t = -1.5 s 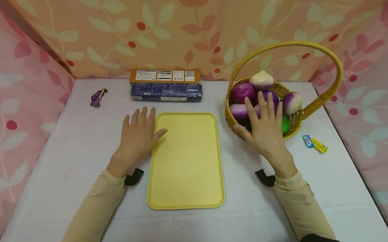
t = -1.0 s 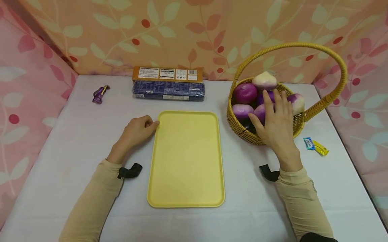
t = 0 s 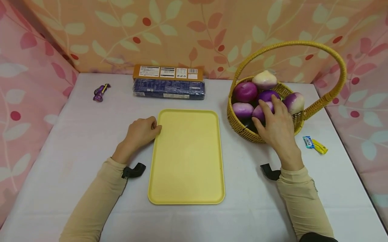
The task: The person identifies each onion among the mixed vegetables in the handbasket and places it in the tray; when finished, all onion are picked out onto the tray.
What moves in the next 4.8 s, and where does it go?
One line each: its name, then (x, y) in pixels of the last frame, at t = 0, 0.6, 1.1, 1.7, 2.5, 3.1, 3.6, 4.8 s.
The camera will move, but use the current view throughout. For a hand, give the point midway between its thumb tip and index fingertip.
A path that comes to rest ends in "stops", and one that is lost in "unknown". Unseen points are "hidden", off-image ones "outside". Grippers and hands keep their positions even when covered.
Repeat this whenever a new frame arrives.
large pale purple onion: (262, 113) (252, 117) (214, 166) (210, 190) stops
white onion with purple base: (294, 103) (294, 103) (294, 103) (294, 103) (294, 103) (292, 102) (290, 102) (209, 151)
right hand: (258, 109) (252, 117) (211, 168) (207, 198) (210, 179) (283, 93) (288, 99) (208, 158)

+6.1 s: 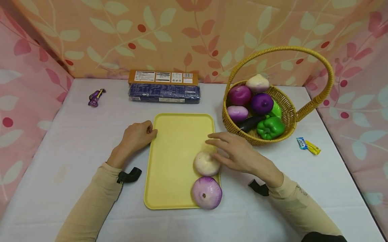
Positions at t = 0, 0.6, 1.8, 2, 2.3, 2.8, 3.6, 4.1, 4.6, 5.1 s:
violet onion with pale base: (238, 114) (237, 113) (228, 111) (213, 125) (207, 130) (206, 136) (207, 139) stops
magenta onion: (239, 96) (239, 96) (239, 96) (239, 96) (239, 96) (239, 96) (239, 96) (239, 96) (238, 111) (240, 106)
right hand: (209, 149) (236, 110) (227, 112) (212, 125) (207, 131) (206, 136) (204, 136) (229, 109) (236, 109) (241, 104)

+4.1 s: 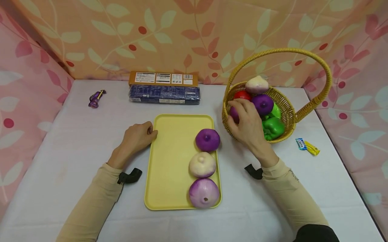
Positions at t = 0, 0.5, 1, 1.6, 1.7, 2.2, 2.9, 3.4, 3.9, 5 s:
magenta onion: (236, 113) (238, 111) (240, 107) (182, 167) (179, 173) (180, 182) (182, 192) stops
dark purple onion: (263, 104) (263, 104) (263, 104) (263, 104) (263, 104) (263, 104) (263, 104) (263, 104) (268, 103) (244, 103)
right hand: (229, 110) (235, 110) (241, 105) (181, 163) (177, 171) (176, 183) (178, 193) (178, 189) (242, 101) (241, 102)

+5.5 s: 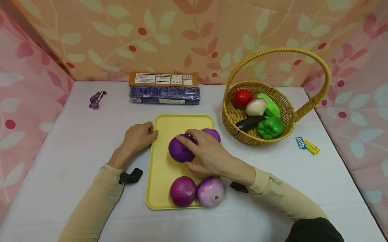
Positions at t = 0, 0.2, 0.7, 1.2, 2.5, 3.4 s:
dark purple onion: (182, 148) (180, 157) (182, 164) stops
right hand: (181, 151) (177, 160) (180, 167) (182, 168) (251, 100) unknown

